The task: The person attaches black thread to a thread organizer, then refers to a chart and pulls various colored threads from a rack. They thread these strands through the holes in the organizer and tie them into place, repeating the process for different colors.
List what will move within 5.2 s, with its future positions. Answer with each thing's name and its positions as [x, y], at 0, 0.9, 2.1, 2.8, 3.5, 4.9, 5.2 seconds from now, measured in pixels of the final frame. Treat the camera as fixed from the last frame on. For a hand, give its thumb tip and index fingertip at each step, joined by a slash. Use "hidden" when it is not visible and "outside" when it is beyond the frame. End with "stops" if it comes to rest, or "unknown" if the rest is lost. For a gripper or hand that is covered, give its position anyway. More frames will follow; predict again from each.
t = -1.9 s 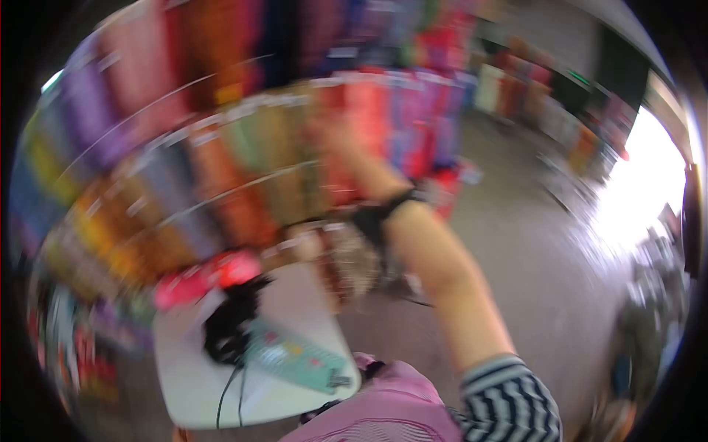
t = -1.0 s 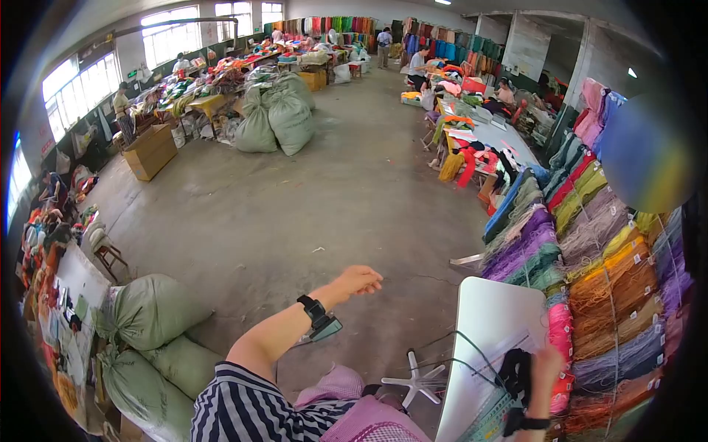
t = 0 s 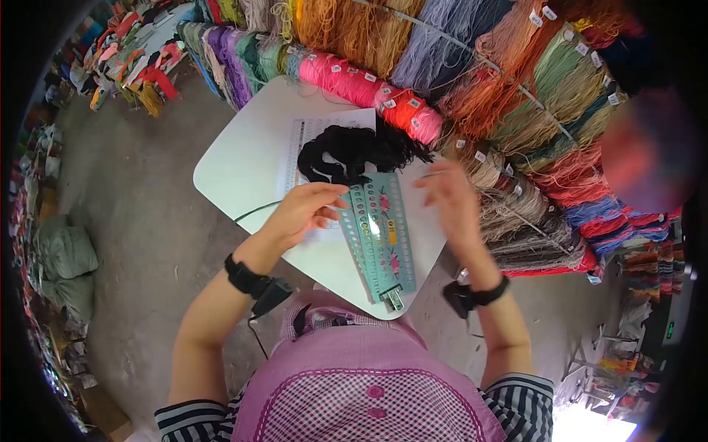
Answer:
teal thread organizer cards with clip: [378, 238] [376, 246] [361, 250] [365, 235] stops
printed paper chart: [310, 166] [310, 166] [310, 166] [287, 165] [288, 159] stops
dark green thread strand: [260, 209] [425, 205] [254, 192] [278, 185] [259, 153] stops
left hand: [332, 195]/[341, 194] [357, 185]/[360, 187] [179, 173]/[181, 187] [280, 194]/[269, 156] [276, 190]/[264, 153] [222, 197]/[228, 199] [207, 190]/[215, 191]
right hand: [437, 184]/[431, 181] [372, 201]/[379, 188] [347, 218]/[359, 187] [354, 209]/[350, 186] [341, 171]/[349, 136] outside outside

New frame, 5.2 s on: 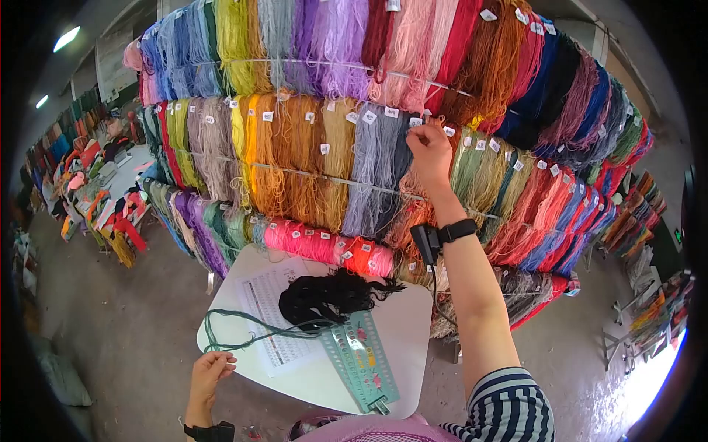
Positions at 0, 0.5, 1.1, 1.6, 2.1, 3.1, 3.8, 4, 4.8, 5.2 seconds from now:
dark slate thread strand: [407, 149] [421, 140] [414, 253] [399, 345] [396, 345] [250, 345] [270, 343] stops
dark slate thread strand: hidden hidden hidden hidden hidden hidden [410, 147] [416, 151] [430, 168] [417, 164]
left hand: [222, 356]/[229, 357] [211, 352]/[217, 353] [267, 340]/[273, 341] [319, 344]/[323, 339] [323, 336]/[327, 336] [165, 353]/[166, 354] [205, 363]/[211, 363] [210, 359]/[217, 360] [218, 357]/[225, 358] [235, 348]/[243, 349]
right hand: [411, 136]/[413, 133] [427, 158]/[426, 162] [502, 335]/[503, 336] [338, 336]/[337, 333] [329, 346]/[331, 333] [350, 274]/[355, 263] [413, 143]/[418, 142] [420, 150]/[422, 151] [440, 167]/[436, 169] [419, 175]/[424, 168]

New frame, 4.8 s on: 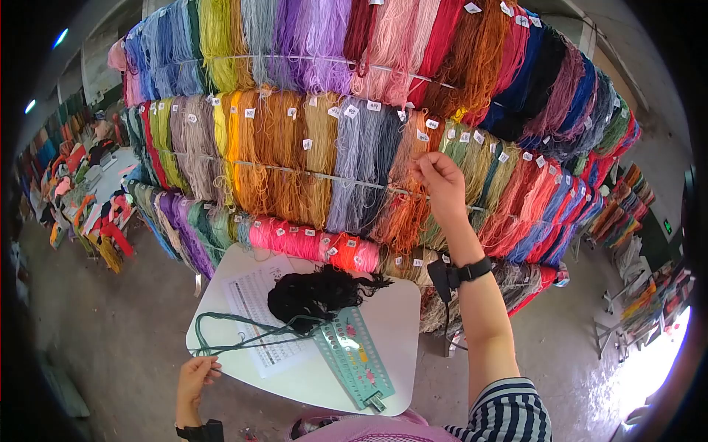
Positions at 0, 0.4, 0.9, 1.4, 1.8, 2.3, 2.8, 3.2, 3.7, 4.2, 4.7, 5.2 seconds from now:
teal thread organizer cards with clip: [353, 357] [353, 357] [353, 357] [353, 357] [353, 357] [355, 362] [353, 362] [361, 371] [357, 361] [355, 363] [357, 367] [356, 361]
dark slate thread strand: [414, 160] [399, 157] [388, 150] [389, 211] [388, 267] [386, 334] [386, 331] [393, 334] [391, 340] [392, 338] [400, 339] [237, 325]
left hand: [207, 360]/[215, 360] [224, 350]/[232, 350] [223, 352]/[230, 352] [231, 338]/[238, 339] [279, 333]/[286, 331] [318, 332]/[323, 332] [321, 328]/[324, 329] [334, 338]/[334, 339] [281, 332]/[282, 331] [314, 325]/[305, 319] [338, 340]/[334, 336] [157, 326]/[161, 328]
right hand: [424, 160]/[420, 161] [402, 169]/[407, 161] [404, 142]/[400, 143] [512, 324]/[514, 325] [461, 309]/[462, 310] [332, 329]/[334, 324] [331, 337]/[335, 326] [333, 340]/[339, 314] [333, 344]/[337, 321] [333, 343]/[338, 320] [330, 348]/[336, 309] [335, 323]/[338, 295]

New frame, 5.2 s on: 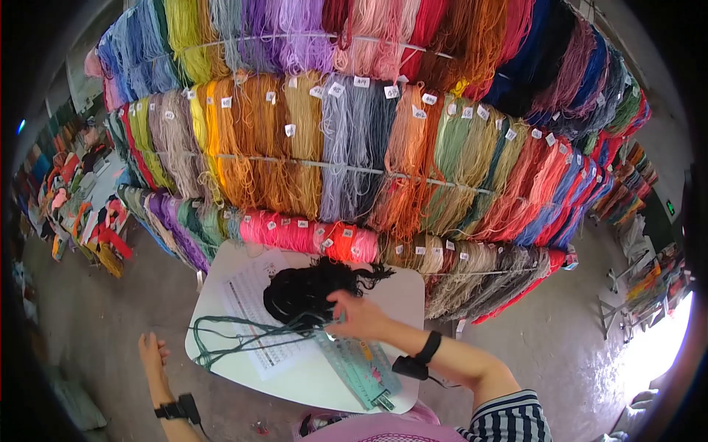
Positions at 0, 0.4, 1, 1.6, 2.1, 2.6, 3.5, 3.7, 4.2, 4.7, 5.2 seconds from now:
printed paper chart: [261, 313] [261, 313] [261, 313] [261, 313] [261, 313] [261, 313] [261, 313] [261, 313] [261, 313] [251, 314] [244, 310]
dark slate thread strand: [227, 336] [248, 338] [248, 338] [248, 338] [248, 338] [248, 338] [248, 338] [248, 338] hidden hidden hidden
dark slate thread strand: hidden [385, 151] [407, 103] [413, 242] [408, 326] [408, 327] [344, 325] [260, 335] stops
left hand: [155, 335]/[159, 336] [195, 348]/[201, 347] [205, 347]/[213, 347] [248, 335]/[256, 334] [331, 328]/[335, 326] [336, 325]/[338, 323] [314, 325]/[311, 329] [225, 319]/[230, 334] [238, 320]/[227, 299] [250, 318]/[236, 291] [251, 318]/[237, 291]
right hand: [332, 323]/[335, 292] [389, 152]/[395, 148] [429, 127]/[425, 133] [508, 321]/[506, 323] [349, 320]/[348, 317] [341, 334]/[344, 320] [340, 341]/[343, 313] [338, 341]/[343, 314] [336, 340]/[341, 314] [333, 336]/[340, 312] [331, 288]/[333, 274]

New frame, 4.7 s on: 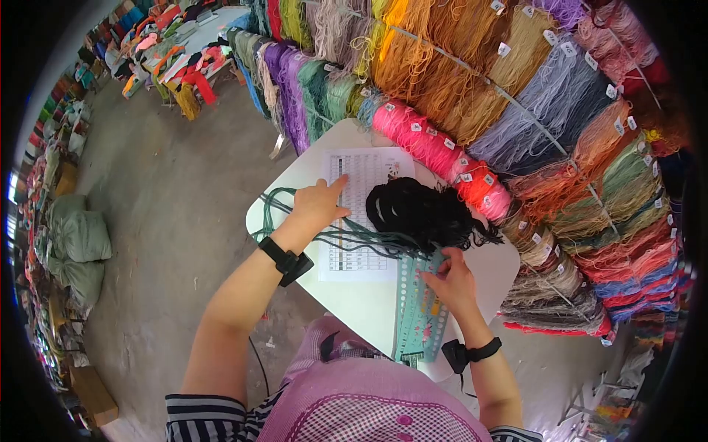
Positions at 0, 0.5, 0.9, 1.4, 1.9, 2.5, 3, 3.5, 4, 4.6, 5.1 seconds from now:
light blue-gray thread strand: hidden hidden hidden [582, 103] [587, 103] [590, 99] [489, 182] [523, 197] [527, 205] [427, 87] hidden
light blue-gray thread strand: hidden hidden hidden hidden hidden hidden [505, 217] [532, 203] [537, 212] [571, 211] hidden
left hand: [346, 214]/[345, 177] [345, 214]/[344, 177] [344, 216]/[345, 176] [342, 219]/[343, 179] [345, 215]/[346, 176] [344, 215]/[347, 177] [463, 216]/[472, 232] [494, 196]/[497, 214] [519, 221]/[519, 227] [284, 145]/[289, 149] [229, 178]/[235, 181]
right hand: [426, 276]/[445, 255] [467, 231]/[475, 217] [565, 128]/[568, 119] [593, 83]/[596, 87] [604, 95]/[600, 93] [593, 104]/[590, 105] [423, 282]/[425, 270] [511, 230]/[504, 222] [521, 240]/[513, 236] [557, 307]/[554, 311] [546, 325]/[547, 322]

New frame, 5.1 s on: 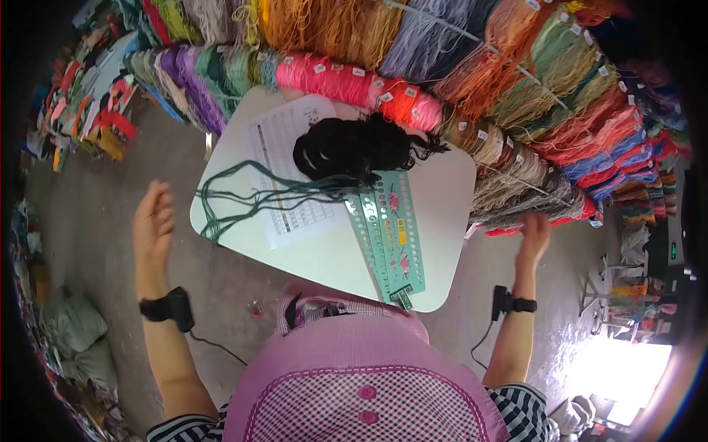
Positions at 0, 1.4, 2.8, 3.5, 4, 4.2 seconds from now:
light blue-gray thread strand: hidden [434, 221] [268, 192] hidden hidden hidden
light blue-gray thread strand: hidden hidden [460, 196] [446, 217] stops
left hand: [155, 188]/[162, 188] [357, 204]/[359, 203] [205, 180]/[212, 179] [364, 197]/[367, 197] [366, 192]/[368, 193] [368, 192]/[369, 193]
right hand: [525, 218]/[526, 215] [352, 212]/[364, 175] [581, 190]/[578, 189] [379, 200]/[381, 196] [384, 196]/[386, 194] [375, 204]/[381, 194]

